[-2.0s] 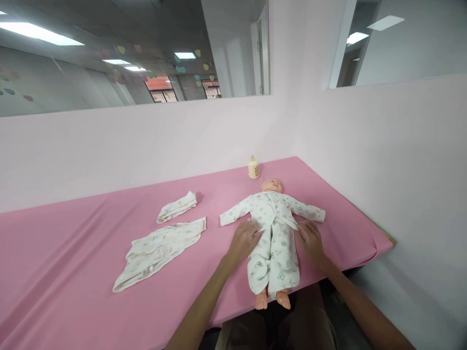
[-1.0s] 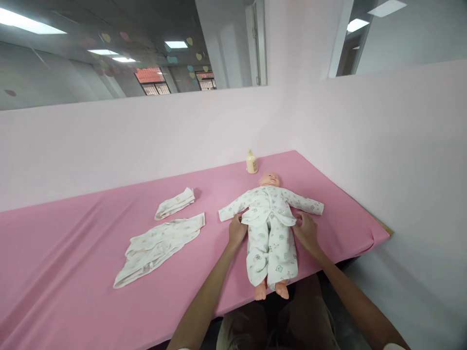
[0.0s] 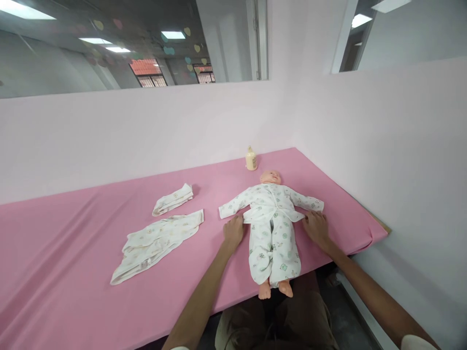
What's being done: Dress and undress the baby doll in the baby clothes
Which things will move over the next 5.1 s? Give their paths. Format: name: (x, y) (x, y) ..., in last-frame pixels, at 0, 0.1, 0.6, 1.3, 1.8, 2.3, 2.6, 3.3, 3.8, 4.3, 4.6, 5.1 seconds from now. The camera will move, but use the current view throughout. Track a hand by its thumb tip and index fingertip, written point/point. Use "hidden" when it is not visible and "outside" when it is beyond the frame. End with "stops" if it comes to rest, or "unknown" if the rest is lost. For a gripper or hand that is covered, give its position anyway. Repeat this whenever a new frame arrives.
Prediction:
left hand: (239, 223)/(242, 221) (244, 221)/(246, 222) (244, 222)/(245, 223) (271, 221)/(273, 224) (266, 214)/(270, 216) (264, 194)/(267, 193) (268, 189)/(269, 184) (267, 188)/(266, 193) (266, 194)/(268, 189) (275, 200)/(276, 194) stops
right hand: (307, 218)/(304, 220) (301, 218)/(299, 219) (297, 218)/(293, 217) (280, 223)/(279, 230) (275, 206)/(276, 214) (274, 185)/(271, 188) (273, 184)/(270, 189) (271, 187)/(273, 186) (275, 195)/(273, 196) (283, 197)/(279, 199) stops

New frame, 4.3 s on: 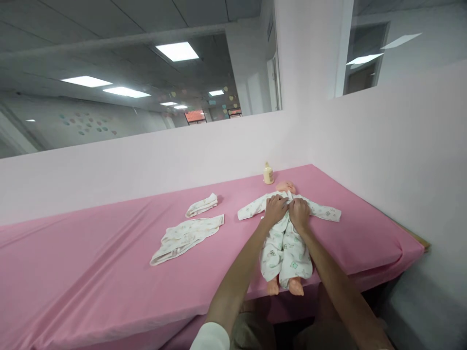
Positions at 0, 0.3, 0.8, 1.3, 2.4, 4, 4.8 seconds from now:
left hand: (286, 204)/(288, 200) (286, 203)/(288, 200) (283, 202)/(288, 202) (279, 203)/(282, 200) (283, 212)/(286, 212) (236, 208)/(237, 206) (263, 201)/(264, 207)
right hand: (294, 201)/(291, 204) (292, 201)/(289, 203) (292, 200)/(288, 202) (285, 213)/(284, 211) (287, 210)/(287, 214) (334, 208)/(332, 210) (273, 196)/(275, 201)

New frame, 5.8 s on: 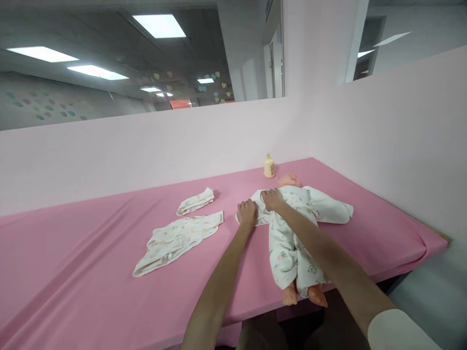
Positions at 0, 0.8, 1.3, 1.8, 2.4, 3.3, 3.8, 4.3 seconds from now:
white baby shirt with green print: (295, 204) (305, 204) (306, 206) (310, 207) (305, 206) (325, 205) (325, 206) hidden
baby doll: (293, 212) (302, 214) (301, 213) (304, 214) (305, 213) (308, 211) (307, 212) (303, 208)
left hand: (253, 204)/(251, 206) (250, 212)/(253, 211) (256, 210)/(255, 211) (248, 209)/(246, 210) (248, 212)/(247, 211) (323, 199)/(321, 198) (315, 199)/(319, 195) (331, 203)/(333, 201)
right hand: (268, 204)/(263, 196) (278, 197)/(273, 193) (267, 204)/(265, 198) (270, 197)/(268, 193) (259, 208)/(259, 202) (364, 204)/(364, 209) (378, 199)/(377, 201) unknown

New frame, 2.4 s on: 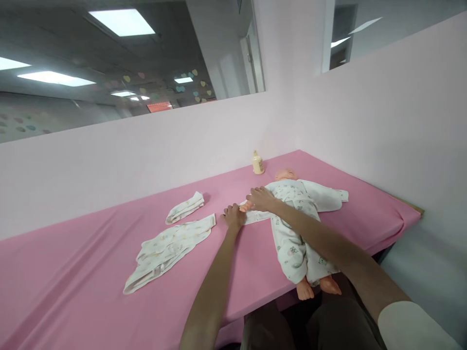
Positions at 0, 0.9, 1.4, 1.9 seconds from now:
white baby shirt with green print: (295, 197) (313, 194) (314, 195) hidden
left hand: (239, 211)/(239, 210) (311, 189)/(309, 188) (303, 189)/(306, 185) (318, 192)/(321, 189)
right hand: (249, 205)/(249, 199) (347, 189)/(348, 193) (359, 182)/(359, 184) unknown

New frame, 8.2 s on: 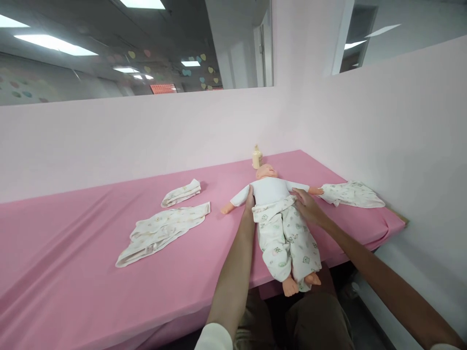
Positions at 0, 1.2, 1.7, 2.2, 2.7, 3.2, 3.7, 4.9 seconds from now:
white baby pants with green print: (286, 238) (287, 242) (287, 245) (289, 249) (290, 253) (292, 256) (292, 257) (310, 293)
right hand: (295, 200)/(288, 190) (303, 235)/(297, 207) (302, 240)/(295, 211) (306, 241)/(297, 216) (305, 244)/(298, 227) (310, 255)/(304, 236) (314, 300)/(307, 236) (317, 297)/(320, 295)

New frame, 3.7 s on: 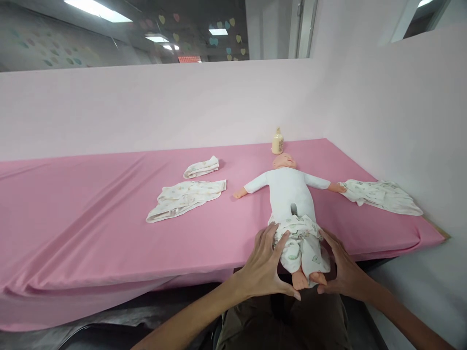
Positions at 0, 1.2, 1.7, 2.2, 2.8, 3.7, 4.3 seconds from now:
white baby pants with green print: (301, 246) (316, 284) (322, 319) (341, 281) outside (350, 323) (381, 311)
left hand: (299, 303)/(289, 232) (296, 290)/(291, 281) (298, 323)/(289, 291) (302, 194)/(302, 198) (300, 326)/(296, 321) (296, 222)/(247, 202) (414, 148)/(379, 135)
right hand: (317, 289)/(320, 229) (324, 290)/(326, 287) outside/(347, 325) (425, 246)/(408, 255) outside (421, 219)/(403, 220) (379, 178)/(367, 177)

